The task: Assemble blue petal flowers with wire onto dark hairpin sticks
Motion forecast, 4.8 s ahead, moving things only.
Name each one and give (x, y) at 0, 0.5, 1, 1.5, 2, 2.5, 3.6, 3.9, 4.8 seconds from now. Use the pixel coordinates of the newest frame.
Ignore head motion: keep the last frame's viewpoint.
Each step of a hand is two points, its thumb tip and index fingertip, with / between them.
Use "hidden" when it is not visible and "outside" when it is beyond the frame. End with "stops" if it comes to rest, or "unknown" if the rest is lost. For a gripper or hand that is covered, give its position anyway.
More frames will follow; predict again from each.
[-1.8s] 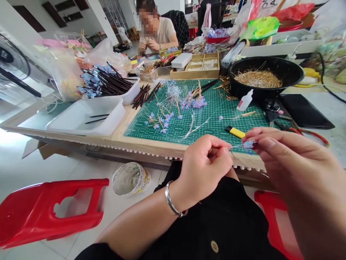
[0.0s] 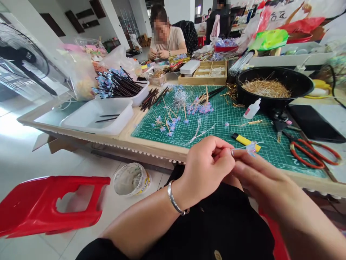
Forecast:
small blue flower sprig on wire: (251, 149) (250, 153) (249, 156) (249, 131) (295, 137) (264, 151) (244, 141) (255, 175) (268, 190)
blue petal flower on wire stem: hidden hidden (172, 122) (225, 128) (252, 151) (250, 151) (230, 140) (248, 173) (246, 179)
left hand: (230, 153)/(232, 154) (221, 157)/(220, 156) (169, 127)/(169, 133) (210, 126)/(212, 130) (240, 151)/(238, 158) (239, 153)/(240, 160) (222, 145)/(221, 151) (235, 165)/(232, 170) (243, 185)/(230, 175)

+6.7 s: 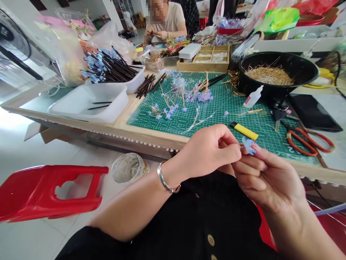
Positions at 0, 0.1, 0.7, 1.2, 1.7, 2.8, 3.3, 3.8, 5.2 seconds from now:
small blue flower sprig on wire: (251, 147) (251, 146) (265, 162) (273, 172) (252, 155) (271, 145) (276, 163) (326, 186) (297, 166)
blue petal flower on wire stem: (248, 147) (248, 145) (260, 161) (267, 170) (248, 155) (257, 140) (270, 162) (308, 183) (286, 165)
thin white wrapping thread: hidden hidden hidden hidden (244, 175) (243, 153) hidden hidden hidden
left hand: (239, 152)/(235, 151) (239, 150)/(235, 149) (243, 164)/(241, 166) (246, 166)/(244, 166) (240, 158)/(238, 166) (240, 145)/(237, 145) (243, 163)/(245, 170) (265, 169)/(269, 176) (257, 159)/(256, 163)
right hand: (250, 144)/(252, 156) (251, 144)/(245, 158) (238, 144)/(235, 149) (236, 159)/(234, 169) (240, 173)/(237, 178) (247, 172)/(240, 165) unknown

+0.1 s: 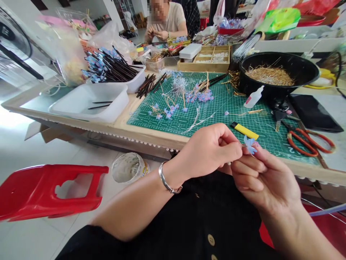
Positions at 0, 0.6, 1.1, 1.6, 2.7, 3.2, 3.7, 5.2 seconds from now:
small blue flower sprig on wire: (252, 147) (266, 163) (274, 173) (253, 155) (272, 146) (277, 164) (327, 186) (298, 166)
blue petal flower on wire stem: (249, 146) (260, 162) (268, 171) (248, 156) (257, 141) (270, 163) (309, 184) (287, 166)
thin white wrapping thread: hidden hidden hidden (245, 175) (243, 154) hidden hidden hidden
left hand: (240, 151)/(235, 150) (243, 164)/(242, 167) (247, 167)/(244, 166) (241, 158)/(239, 167) (241, 145)/(238, 146) (244, 163)/(246, 171) (266, 169)/(270, 176) (258, 159)/(257, 164)
right hand: (252, 145)/(246, 159) (239, 145)/(235, 149) (237, 160)/(235, 169) (241, 173)/(237, 179) (248, 172)/(241, 165) unknown

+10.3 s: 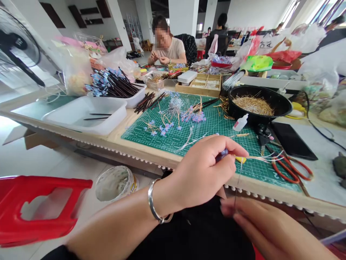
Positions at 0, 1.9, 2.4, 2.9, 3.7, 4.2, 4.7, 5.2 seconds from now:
small blue flower sprig on wire: (224, 153) (219, 178) (217, 172) (216, 150) (231, 167) (216, 164) (223, 164) (243, 198)
blue petal flower on wire stem: hidden (216, 180) (215, 175) hidden hidden hidden hidden (246, 198)
thin white wrapping thread: (238, 184) hidden (237, 203) (242, 186) hidden hidden hidden hidden
left hand: (231, 156)/(245, 159) (233, 190)/(238, 184) (232, 185)/(233, 179) (228, 153)/(242, 154) (262, 180)/(249, 160) (228, 167)/(237, 171) (250, 169)/(252, 166) (236, 188)/(245, 195)

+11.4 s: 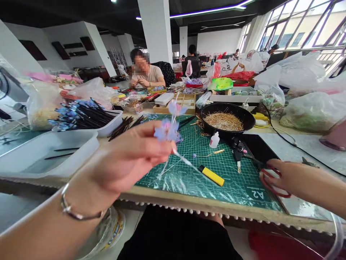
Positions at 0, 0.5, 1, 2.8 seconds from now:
small blue flower sprig on wire: (176, 108) (166, 214) hidden outside
blue petal flower on wire stem: (168, 132) (165, 245) outside outside
red-handled scissors: (268, 173) (257, 205) stops
left hand: (172, 149)/(166, 147) outside unknown
right hand: (263, 171)/(273, 173) (166, 252)/(166, 248) outside outside

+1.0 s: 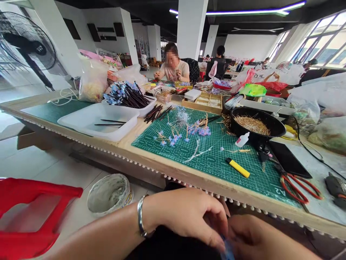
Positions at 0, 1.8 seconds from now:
blue petal flower on wire stem: (228, 250) (255, 216)
left hand: outside/(228, 243) (261, 213)/(252, 202)
right hand: (222, 250)/(235, 256) (262, 218)/(256, 217)

